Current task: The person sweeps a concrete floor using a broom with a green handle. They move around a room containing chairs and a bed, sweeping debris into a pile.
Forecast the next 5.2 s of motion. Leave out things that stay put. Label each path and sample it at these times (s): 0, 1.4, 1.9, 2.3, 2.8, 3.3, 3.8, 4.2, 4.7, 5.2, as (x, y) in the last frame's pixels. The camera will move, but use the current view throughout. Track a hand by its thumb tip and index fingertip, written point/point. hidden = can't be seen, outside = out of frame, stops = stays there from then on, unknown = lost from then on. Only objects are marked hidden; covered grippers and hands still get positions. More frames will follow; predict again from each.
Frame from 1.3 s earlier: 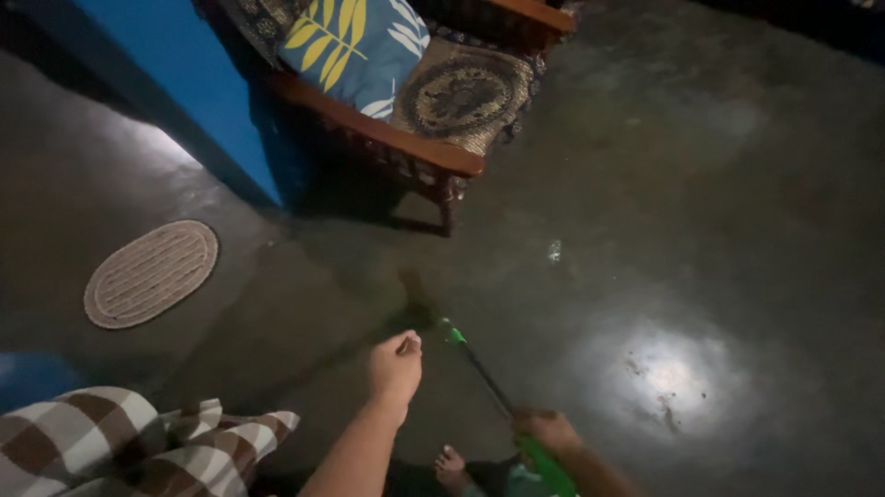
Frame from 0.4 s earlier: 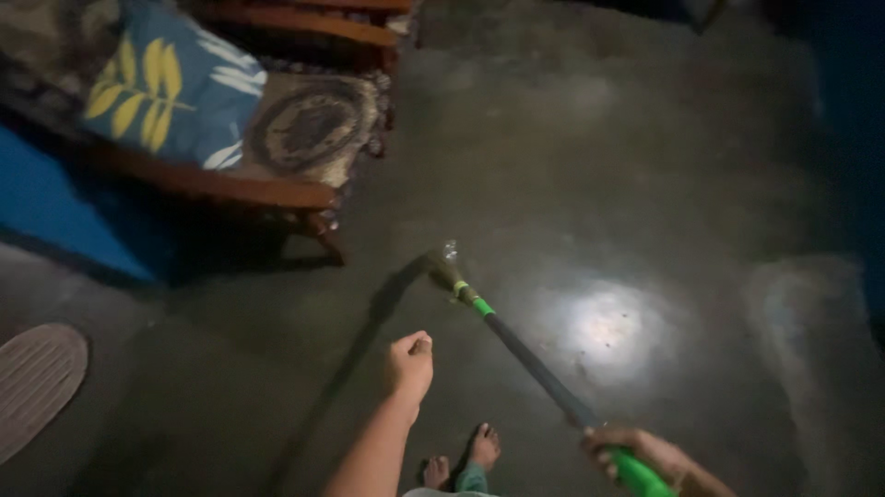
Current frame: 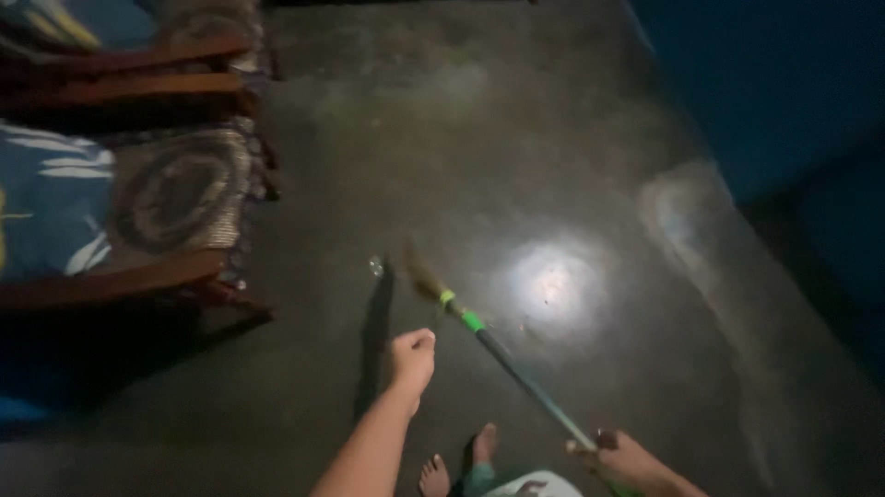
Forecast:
broom with green handle: (509, 367) (680, 260) (677, 219) (668, 224) (626, 315) (655, 261) (602, 340) (606, 295) (600, 390) (630, 291)
left hand: (431, 337)/(436, 340) (574, 253)/(571, 258) (557, 254)/(557, 257) (579, 283)/(571, 287) (635, 340)/(626, 345) (596, 331)/(588, 332) (564, 358)/(555, 360) (556, 327)/(550, 328) (556, 362)/(554, 362) (566, 335)/(566, 340)
right hand: (580, 445)/(586, 457) (706, 293)/(708, 301) (702, 237)/(708, 250) (704, 234)/(704, 242) (659, 323)/(653, 327) (691, 272)/(687, 279) (625, 346)/(635, 359) (643, 311)/(639, 316) (661, 434)/(648, 419) (671, 320)/(666, 325)

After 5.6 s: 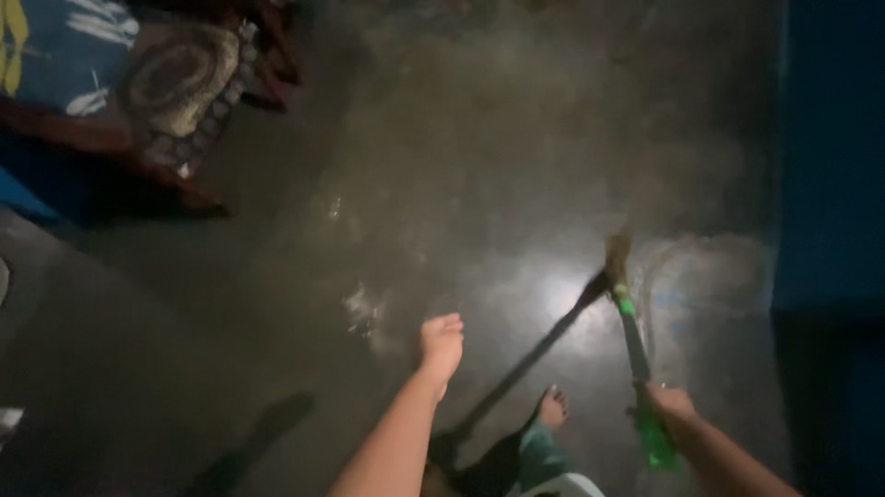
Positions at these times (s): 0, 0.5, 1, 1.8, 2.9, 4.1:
broom with green handle: (635, 345) (550, 308) (602, 248) (561, 223) (611, 187) (687, 145)
left hand: (452, 338)/(458, 317) (471, 275)/(467, 270) (518, 210)/(514, 207) (489, 159)/(491, 159) (514, 133)/(514, 136) (581, 89)/(580, 101)
right hand: (633, 379)/(631, 401) (557, 352)/(562, 361) (649, 305)/(648, 301) (579, 249)/(582, 261) (620, 226)/(622, 234) (705, 184)/(705, 185)

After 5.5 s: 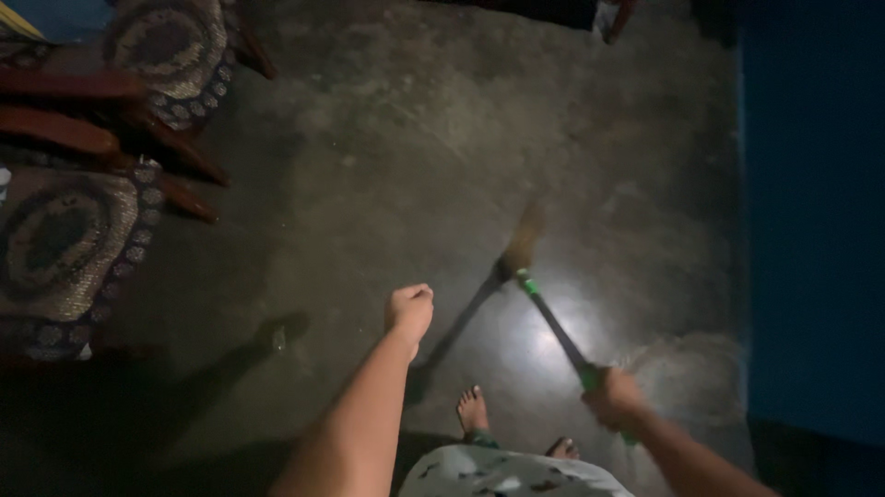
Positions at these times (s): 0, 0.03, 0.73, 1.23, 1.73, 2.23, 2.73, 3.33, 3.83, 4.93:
broom with green handle: (556, 326) (547, 329) (636, 240) (577, 265) (562, 220) (602, 237) (494, 300) (502, 248) (463, 341) (456, 304)
left hand: (430, 291)/(436, 298) (429, 291)/(435, 298) (449, 287)/(450, 286) (442, 306)/(440, 305) (465, 275)/(460, 274) (455, 287)/(448, 285) (396, 338)/(390, 335) (374, 349)/(370, 344) (349, 392)/(350, 388) (368, 332)/(372, 335)
right hand: (583, 394)/(585, 370) (574, 394)/(574, 367) (667, 301)/(670, 308) (618, 315)/(613, 299) (629, 269)/(610, 241) (640, 276)/(643, 269) (554, 336)/(540, 313) (564, 285)/(561, 265) (511, 353)/(518, 357) (503, 335)/(505, 333)

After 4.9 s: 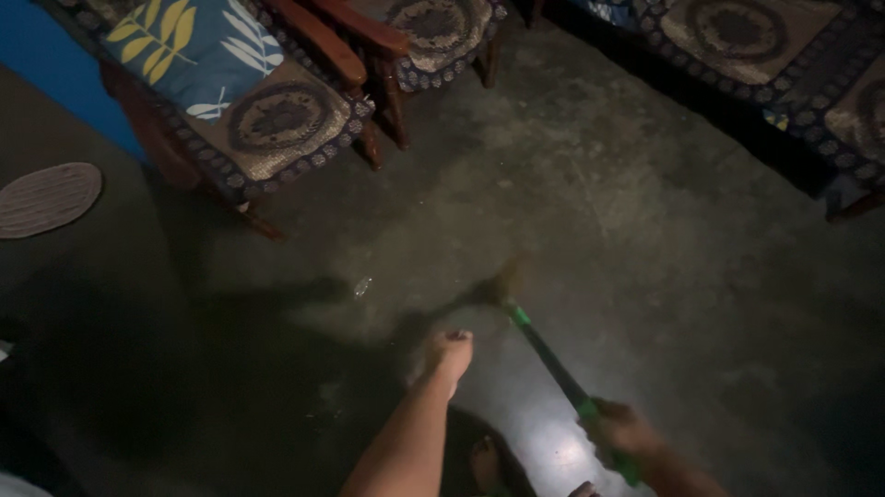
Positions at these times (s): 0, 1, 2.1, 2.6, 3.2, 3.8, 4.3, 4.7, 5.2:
broom with green handle: (553, 362) (610, 302) (662, 365) (788, 348) (619, 324) (689, 250) (712, 224) (633, 232) (669, 153)
left hand: (468, 334)/(465, 338) (590, 304)/(588, 318) (561, 316)/(560, 324) (555, 310)/(550, 319) (492, 285)/(483, 293) (498, 252)/(504, 255) (518, 235)/(524, 236) (541, 251)/(545, 251) (529, 259)/(532, 258)
right hand: (583, 418)/(582, 418) (627, 364)/(619, 368) (702, 416)/(696, 412) (831, 411)/(852, 421) (652, 371)/(653, 364) (718, 294)/(715, 299) (727, 243)/(725, 253) (672, 246)/(669, 250) (711, 175)/(706, 177)

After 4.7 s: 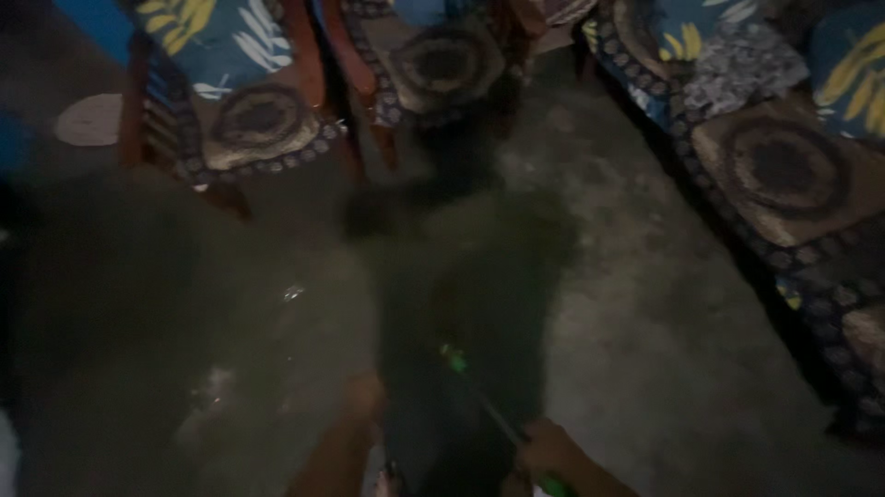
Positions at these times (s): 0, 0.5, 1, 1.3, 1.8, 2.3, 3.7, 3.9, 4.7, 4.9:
broom with green handle: (492, 409) (583, 332) (493, 352) (402, 356) (493, 205) (470, 179) (361, 256) (314, 261) (291, 219) (258, 191)
left hand: (385, 380)/(389, 383) (376, 381)/(383, 381) (330, 363)/(331, 366) (311, 362)/(313, 364) (333, 363)/(330, 365) (335, 352)/(330, 343) (300, 347)/(307, 341) (271, 357)/(281, 354) (246, 338)/(256, 332) (249, 318)/(257, 312)
right hand: (518, 452)/(525, 450) (609, 388)/(617, 382) (518, 398)/(522, 393) (445, 381)/(453, 380) (518, 237)/(523, 233) (486, 201)/(489, 197) (372, 258)/(379, 260) (361, 249)/(368, 252) (318, 198)/(316, 201) (290, 163)/(282, 167)

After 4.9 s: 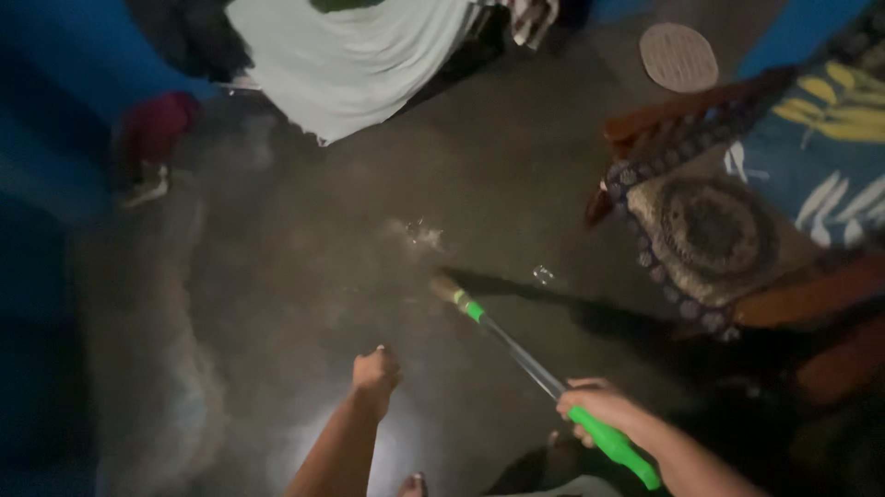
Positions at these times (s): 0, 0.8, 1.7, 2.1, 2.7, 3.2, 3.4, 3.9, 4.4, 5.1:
broom with green handle: (527, 359) (522, 363) outside (441, 412) (485, 489) (438, 371) (461, 444) (471, 390) (466, 443) (468, 344)
left hand: (385, 348)/(390, 356) (377, 468)/(382, 462) outside outside outside outside outside outside outside outside
right hand: (566, 407)/(567, 388) (546, 398)/(553, 404) outside (475, 408)/(475, 397) (525, 464)/(500, 444) (484, 366)/(466, 343) (511, 421)/(489, 398) (512, 380)/(501, 364) (523, 423)/(495, 405) (507, 339)/(508, 330)

